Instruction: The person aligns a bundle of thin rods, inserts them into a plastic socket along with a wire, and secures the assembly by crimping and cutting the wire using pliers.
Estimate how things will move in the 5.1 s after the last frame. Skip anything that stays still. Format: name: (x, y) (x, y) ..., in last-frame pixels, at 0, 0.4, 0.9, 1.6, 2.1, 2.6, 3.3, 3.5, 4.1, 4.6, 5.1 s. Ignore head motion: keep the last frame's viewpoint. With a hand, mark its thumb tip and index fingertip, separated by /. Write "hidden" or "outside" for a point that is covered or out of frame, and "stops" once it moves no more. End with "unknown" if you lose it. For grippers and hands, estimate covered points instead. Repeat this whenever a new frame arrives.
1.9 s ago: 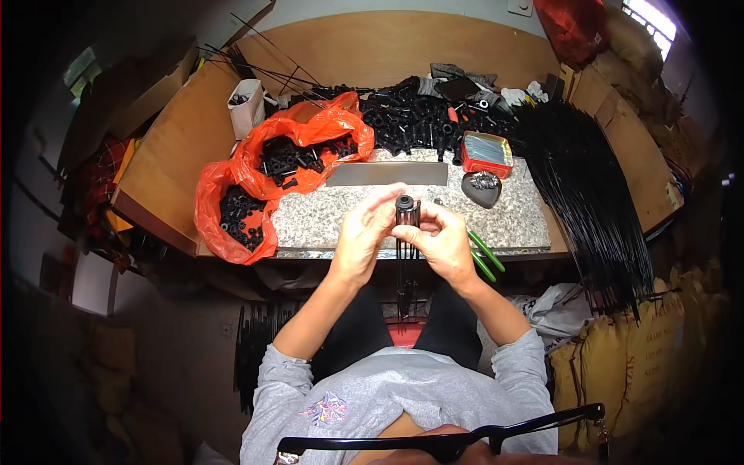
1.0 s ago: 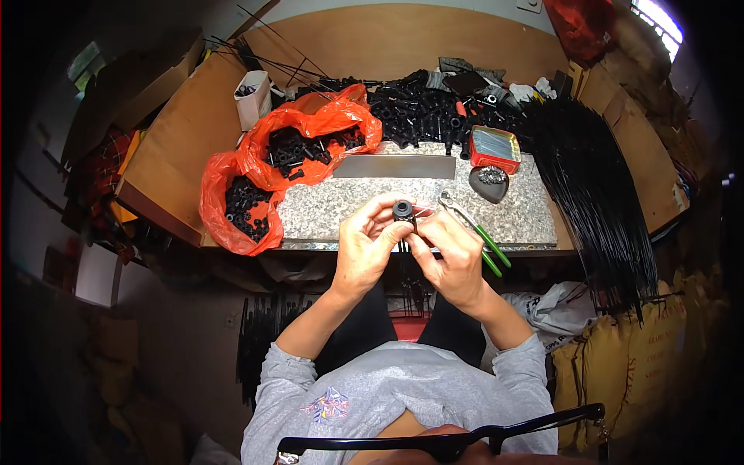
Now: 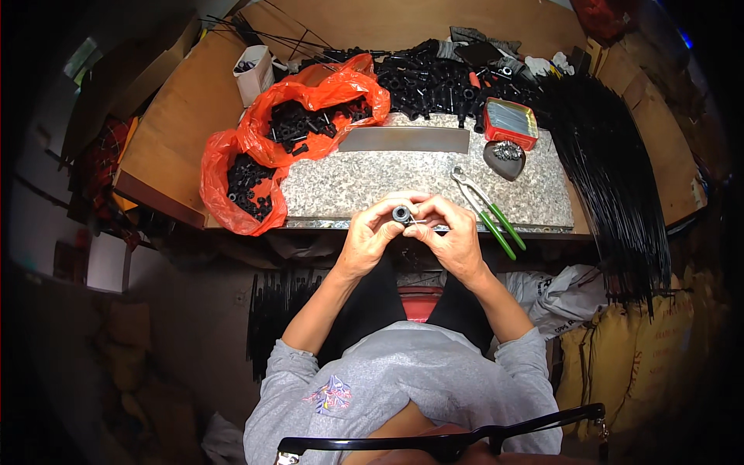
black rod bundle with plastic socket: (401, 219) (399, 225) (399, 220) (387, 226) (394, 216) (391, 223) (394, 229) (390, 227) (383, 228) (386, 228) (393, 228)
green-handled pliers: (485, 210) (485, 210) (485, 210) (472, 201) (482, 206) (453, 246) (457, 249) (454, 273) (448, 254) (448, 257) (450, 245)
left hand: (407, 228)/(418, 212) (402, 236)/(419, 218) (405, 224)/(408, 213) (389, 229)/(398, 224) (408, 220)/(407, 205) (408, 229)/(408, 210) (398, 235)/(412, 223) (386, 228)/(407, 225) (379, 229)/(402, 228) (383, 229)/(408, 226) (388, 230)/(412, 226)
right hand: (406, 229)/(417, 221) (407, 231)/(413, 220) (419, 235)/(420, 225) (466, 224)/(482, 199) (488, 222)/(493, 220) (470, 266)/(463, 251) (482, 265)/(486, 245) (467, 309)/(461, 286) (465, 283)/(472, 259) (460, 277)/(464, 245) (456, 262)/(461, 242)

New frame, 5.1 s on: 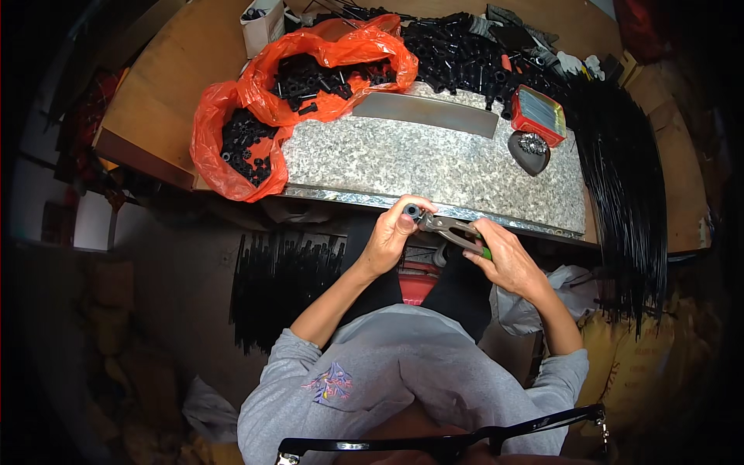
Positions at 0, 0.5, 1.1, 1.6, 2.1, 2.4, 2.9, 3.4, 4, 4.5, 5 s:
green-handled pliers: (467, 237) (469, 241) (494, 215) (528, 130) (535, 123) (529, 127) (556, 150) (470, 196) (475, 210) (472, 208) (469, 206)
left hand: (409, 215)/(430, 211) (413, 222)/(431, 216) (410, 218)/(421, 207) (420, 217)/(430, 198) (424, 224)/(434, 205) (425, 228)/(435, 210) (423, 223)/(435, 207) (444, 224)/(442, 195) (432, 234)/(440, 203) (407, 221)/(431, 195) (406, 221)/(432, 200)
right hand: (469, 254)/(479, 234) (473, 256)/(480, 238) (485, 230)/(498, 226) (537, 142)/(543, 133) (537, 142)/(544, 133) (537, 142)/(544, 133) (537, 145)/(544, 144) (445, 226)/(450, 221) (436, 230)/(444, 225) (431, 222)/(442, 219) (430, 222)/(440, 217)

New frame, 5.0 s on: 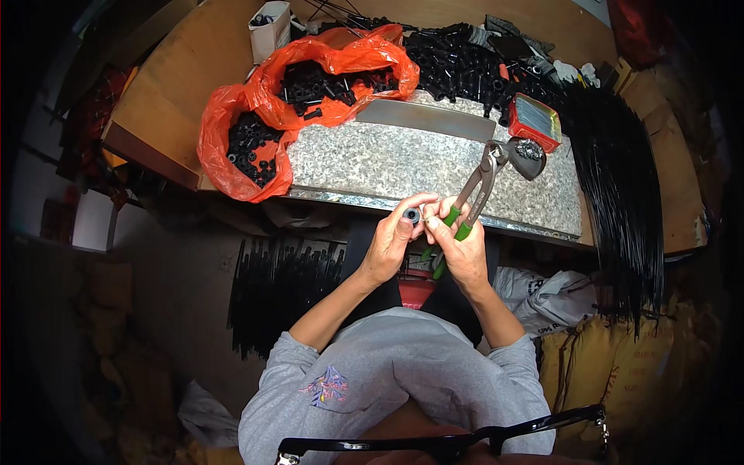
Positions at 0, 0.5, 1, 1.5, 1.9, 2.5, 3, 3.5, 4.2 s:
black rod bundle with plastic socket: (410, 217) (412, 218) (391, 209) (396, 211) (394, 216) (393, 227) (250, 236) (285, 244) hidden
green-handled pliers: (467, 206) (469, 208) (463, 228) (470, 228) (460, 261) (461, 266) (478, 192) (479, 191) (502, 198)
left hand: (407, 219)/(432, 201) (412, 220)/(431, 199) (382, 206)/(414, 196) (391, 212)/(419, 203) (389, 215)/(416, 209) (412, 236)/(409, 220) (156, 256)/(187, 199) (297, 232)/(296, 229) (402, 225)/(411, 220)
right hand: (430, 221)/(440, 216) (428, 221)/(439, 220) (471, 235)/(480, 225) (473, 232)/(486, 221) (444, 276)/(461, 289) (446, 285)/(464, 302) (478, 208)/(496, 196) (507, 208)/(511, 184) (592, 200)/(609, 191)

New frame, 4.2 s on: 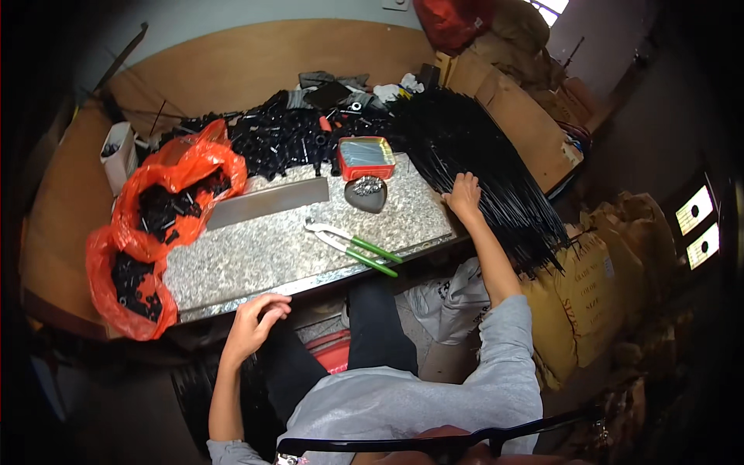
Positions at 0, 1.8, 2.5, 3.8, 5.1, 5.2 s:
loose bundle of thin black rods: hidden (475, 141) (461, 112) (298, 215) (377, 196) (378, 193)
single thin black rod: hidden hidden hidden (222, 175) (61, 222) (80, 200)
right hand: (448, 195)/(460, 179) (476, 139)/(481, 141) (470, 139)/(474, 149) (333, 242)/(327, 243) (379, 218)/(379, 208) (386, 218)/(386, 208)

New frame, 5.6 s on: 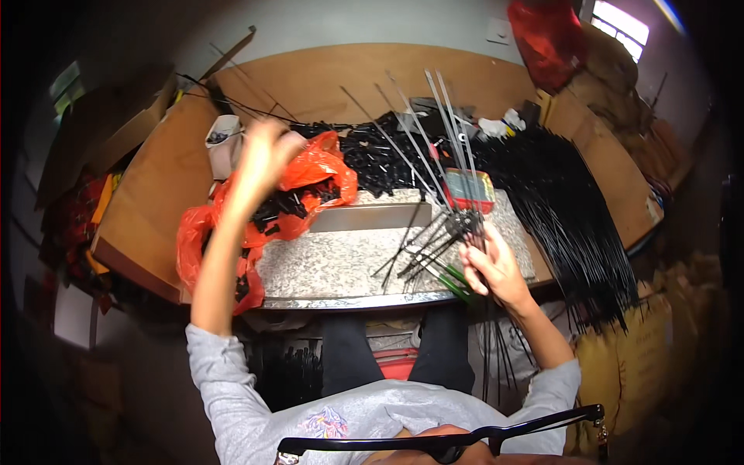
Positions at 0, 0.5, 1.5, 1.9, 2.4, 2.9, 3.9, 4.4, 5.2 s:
loose bundle of thin black rods: (471, 227) (439, 230) (414, 231) (407, 235) (402, 236) (408, 187) (395, 271) (392, 266) (396, 259)
single thin black rod: hidden hidden (558, 216) (557, 179) (407, 197) hidden hidden hidden hidden
left hand: (290, 143)/(277, 124) (435, 186)/(462, 204) (417, 259)/(432, 274) (423, 257)/(434, 264) (419, 267)/(434, 264) (390, 277)/(407, 268) (408, 313)/(424, 282) (407, 314)/(406, 269) (407, 315)/(408, 267)
right hand: (466, 251)/(468, 240) (446, 239)/(426, 269) (551, 216)/(553, 215) (557, 179)/(563, 181) (410, 197)/(409, 210) (387, 122)/(370, 128) (445, 283)/(448, 258) (400, 252)/(398, 236) (447, 203)/(446, 203)

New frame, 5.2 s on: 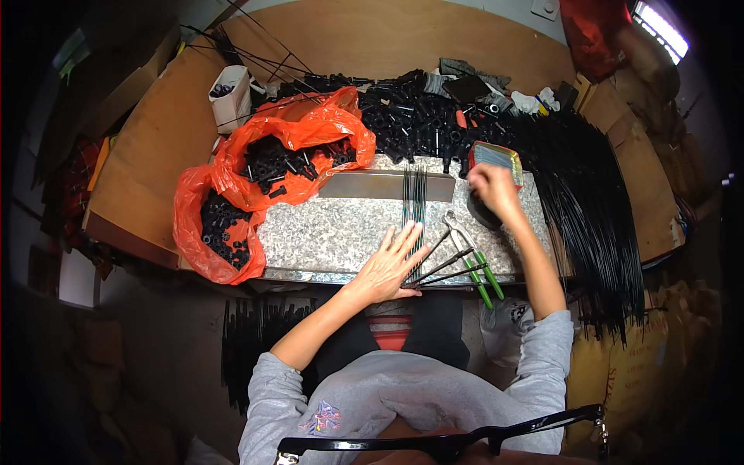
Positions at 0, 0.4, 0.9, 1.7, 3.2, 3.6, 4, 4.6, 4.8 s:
short thin metal wire: hidden (501, 166) (430, 174) hidden (423, 173) (419, 172) (414, 172) stops
right hand: (473, 179)/(471, 179) (503, 174)/(505, 170) (450, 178)/(446, 174) unknown

